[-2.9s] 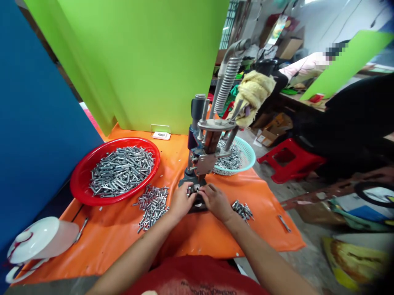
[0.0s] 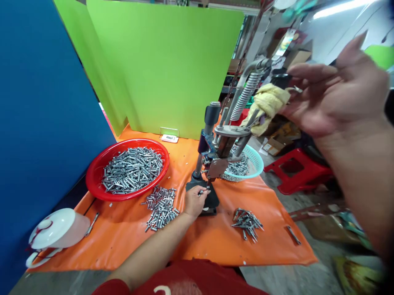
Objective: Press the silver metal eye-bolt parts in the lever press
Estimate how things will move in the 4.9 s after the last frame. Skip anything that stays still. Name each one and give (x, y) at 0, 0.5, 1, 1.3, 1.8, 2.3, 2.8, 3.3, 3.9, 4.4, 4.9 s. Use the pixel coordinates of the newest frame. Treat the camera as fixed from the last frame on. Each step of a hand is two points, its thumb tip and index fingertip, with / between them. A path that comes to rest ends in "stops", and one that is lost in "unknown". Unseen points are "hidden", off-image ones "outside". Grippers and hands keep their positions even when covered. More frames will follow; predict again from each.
press lever wrapped in yellow cloth: (268, 105) (304, 144) (290, 183) (279, 213) (232, 194) (247, 157) (268, 105) (268, 105) (263, 108) (296, 152) (298, 161)
silver eye-bolt part: hidden hidden hidden hidden hidden hidden (172, 188) (175, 184) (197, 156) stops
left hand: (208, 190)/(208, 192) (208, 191)/(208, 192) (209, 194)/(206, 188) (209, 194)/(206, 189) (209, 194)/(206, 190) (213, 193)/(208, 195) (173, 191)/(176, 188) (181, 185)/(181, 184) (212, 154)/(209, 154) stops
right hand: (373, 59)/(294, 109) (293, 80)/(288, 114) unknown

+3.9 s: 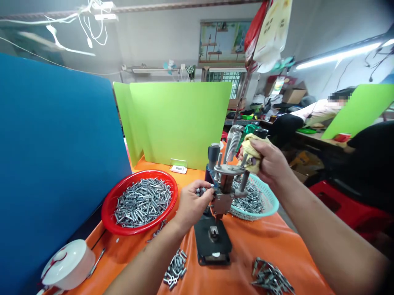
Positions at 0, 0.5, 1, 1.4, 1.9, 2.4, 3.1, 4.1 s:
press lever wrapped in yellow cloth: (253, 151) (287, 191) (292, 200) (258, 147) stops
silver eye-bolt part: (201, 191) (204, 189) (203, 189) (191, 221) (211, 238) (210, 231) (222, 254) (218, 248)
thin metal pin: hidden hidden hidden hidden hidden hidden (254, 272) (225, 245)
left hand: (214, 189)/(212, 189) (215, 188)/(215, 188) (215, 187)/(213, 187) (205, 219)/(201, 220) (222, 242)/(217, 241) (213, 235)/(212, 228) (226, 254)/(228, 248) (222, 246)/(223, 245)
right hand: (248, 141)/(247, 143) (288, 188)/(280, 181) (289, 195)/(278, 186) (254, 162)/(252, 152) (220, 240)/(217, 239) (217, 231)/(215, 230) (260, 279)/(256, 279) (227, 239)/(228, 240)

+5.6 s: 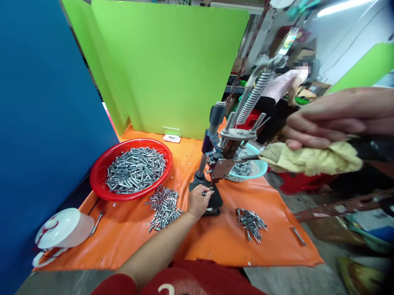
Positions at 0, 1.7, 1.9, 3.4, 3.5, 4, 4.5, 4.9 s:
press lever wrapped in yellow cloth: (317, 157) hidden hidden (278, 105) stops
silver eye-bolt part: (206, 193) (205, 195) (175, 168) hidden hidden hidden hidden hidden
left hand: (212, 191)/(211, 194) (211, 193)/(207, 194) (181, 169)/(179, 169) (183, 203)/(186, 205) (183, 204)/(185, 205) (208, 213)/(206, 212) (212, 213)/(210, 212) (210, 211)/(209, 213)

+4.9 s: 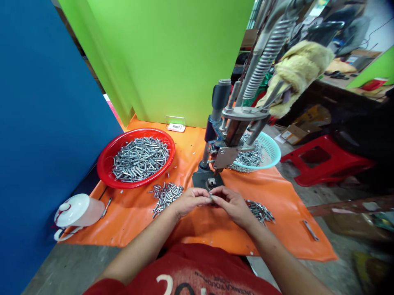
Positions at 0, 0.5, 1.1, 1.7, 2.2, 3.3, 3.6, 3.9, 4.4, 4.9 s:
silver eye-bolt part: (210, 195) (209, 183) (210, 181) (209, 183) (227, 200) (211, 182) stops
left hand: (211, 201)/(210, 202) (210, 189)/(209, 178) (210, 185)/(211, 180) (212, 186)/(211, 179) (229, 205)/(228, 204) (213, 183)/(212, 182) stops
right hand: (212, 197)/(210, 195) (216, 185)/(215, 184) (224, 181)/(221, 179) (240, 193)/(241, 195) unknown

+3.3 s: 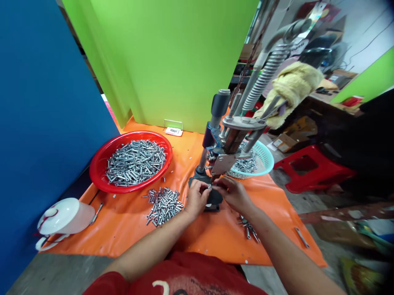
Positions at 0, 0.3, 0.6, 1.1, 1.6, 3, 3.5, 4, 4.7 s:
press lever wrapped in yellow cloth: (292, 90) (292, 90) (292, 90) (292, 90) (292, 90) hidden hidden (327, 187) (234, 187)

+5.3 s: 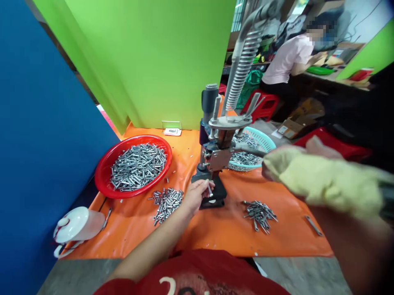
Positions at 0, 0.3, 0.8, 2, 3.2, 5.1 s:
press lever wrapped in yellow cloth: (320, 179) (279, 76) (278, 75) (278, 75) (278, 75) (302, 198)
silver eye-bolt part: hidden hidden (189, 199) (209, 184) stops
left hand: (208, 179)/(212, 185) (191, 190)/(191, 190) (186, 201)/(190, 201) (209, 188)/(209, 181) (212, 185)/(212, 183) (214, 187)/(211, 182)
right hand: (281, 161)/(264, 162) (275, 113)/(251, 119) (237, 177)/(233, 176) (216, 185)/(214, 182) (214, 181)/(215, 178) (285, 170)/(274, 176)

